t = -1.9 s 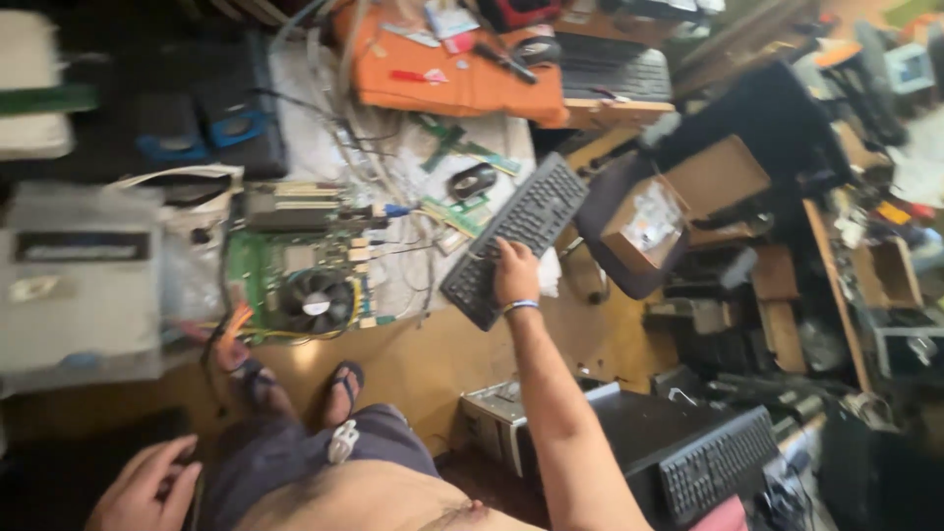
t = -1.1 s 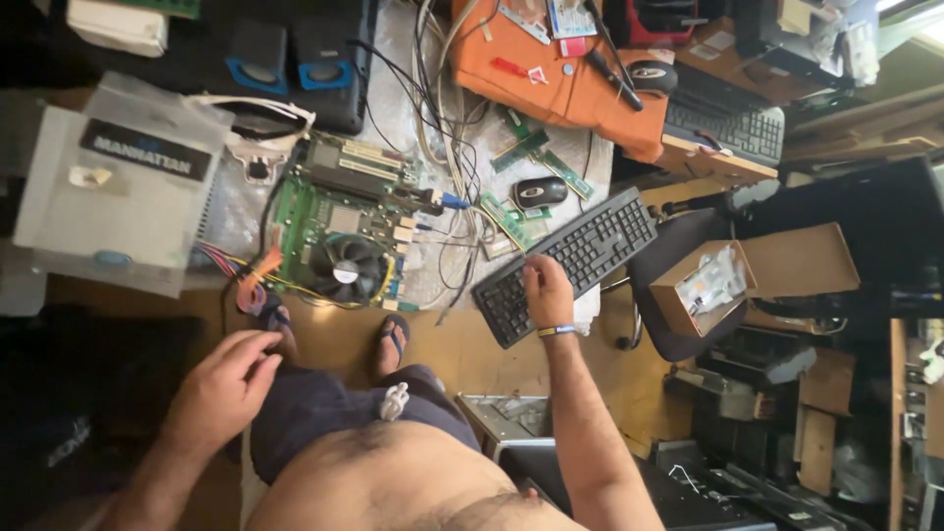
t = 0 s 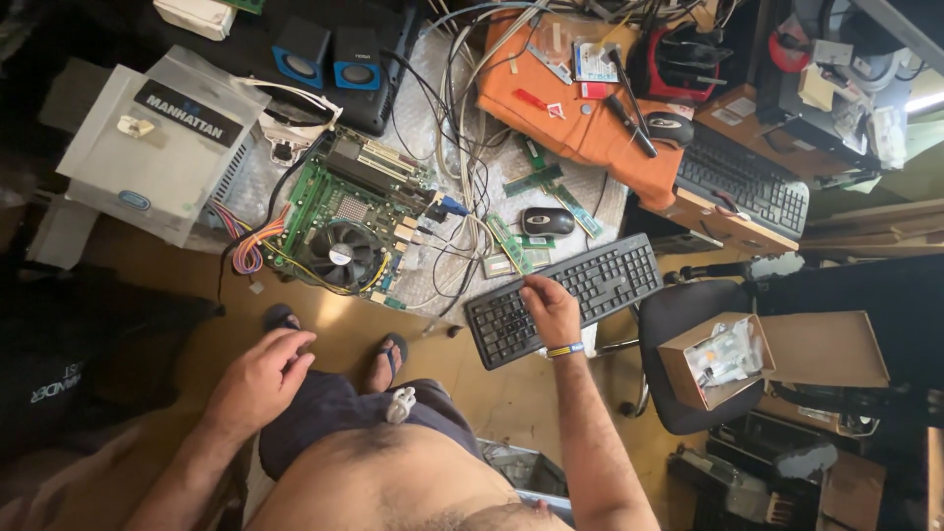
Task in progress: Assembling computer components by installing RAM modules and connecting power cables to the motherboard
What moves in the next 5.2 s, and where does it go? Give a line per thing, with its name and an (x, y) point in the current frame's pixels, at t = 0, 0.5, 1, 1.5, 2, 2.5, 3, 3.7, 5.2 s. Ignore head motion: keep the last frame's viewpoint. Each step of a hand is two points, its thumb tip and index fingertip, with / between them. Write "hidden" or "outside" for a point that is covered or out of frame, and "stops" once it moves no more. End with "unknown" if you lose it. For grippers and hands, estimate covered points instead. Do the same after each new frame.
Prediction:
yellow and black power cable with white plug: (317, 280) (317, 280) (317, 280) (359, 270) (356, 261) (371, 263) (369, 266) (372, 269) (178, 308)
left hand: (307, 358)/(313, 339) (314, 346)/(317, 323) (333, 279)/(348, 251) (332, 266)/(354, 250) (337, 266)/(356, 250) (341, 269)/(360, 249) (337, 274)/(360, 250) (328, 275)/(350, 251) (179, 364)/(214, 294)
right hand: (524, 291)/(526, 280) (527, 293)/(528, 283) (385, 274)/(398, 267) (382, 262)/(400, 265) (396, 261)/(411, 250) (402, 257)/(409, 252) (397, 260)/(407, 253) (395, 267)/(409, 257) (196, 339)/(224, 324)

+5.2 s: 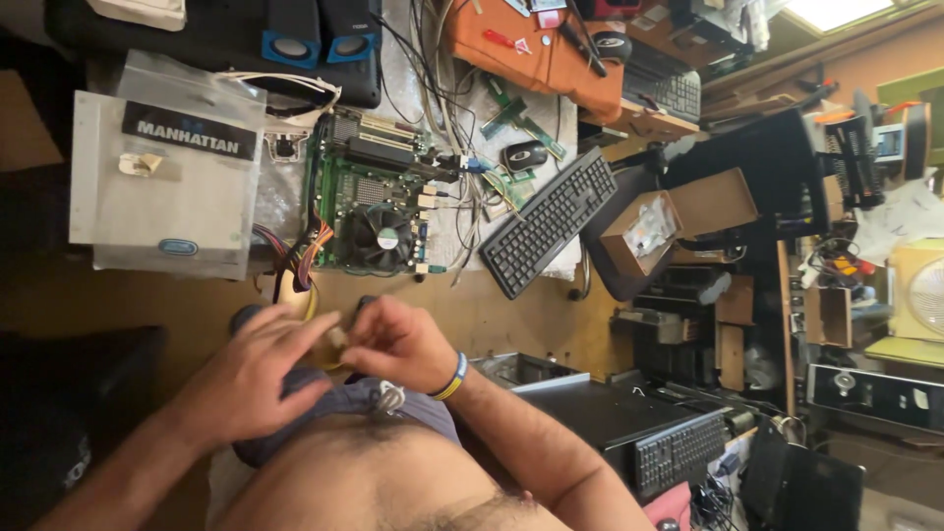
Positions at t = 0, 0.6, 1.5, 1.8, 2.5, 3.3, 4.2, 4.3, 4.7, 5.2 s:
yellow and black power cable with white plug: (325, 339) (219, 307) hidden hidden (380, 286) stops
thin multicolored CPU fan cable: (410, 243) (410, 243) (378, 276) (360, 269) (405, 285) (406, 298) (351, 215) (368, 190) (436, 184) (436, 184)
left hand: (329, 387)/(336, 316) (190, 329)/(195, 304) (361, 264)/(378, 238) (348, 251)/(376, 229) (340, 254)/(374, 236) (409, 276)/(405, 264) (242, 283)/(228, 244) (276, 270)/(266, 227) (373, 272)/(383, 221) (368, 275)/(380, 209)
right hand: (343, 360)/(362, 339) (388, 364)/(388, 356) (337, 293)/(344, 291) (333, 286)/(342, 284) (420, 324)/(419, 313) (375, 377)/(352, 370) (381, 275)/(401, 265) (380, 274)/(403, 270) (385, 273)/(402, 268) (389, 273)/(400, 264)

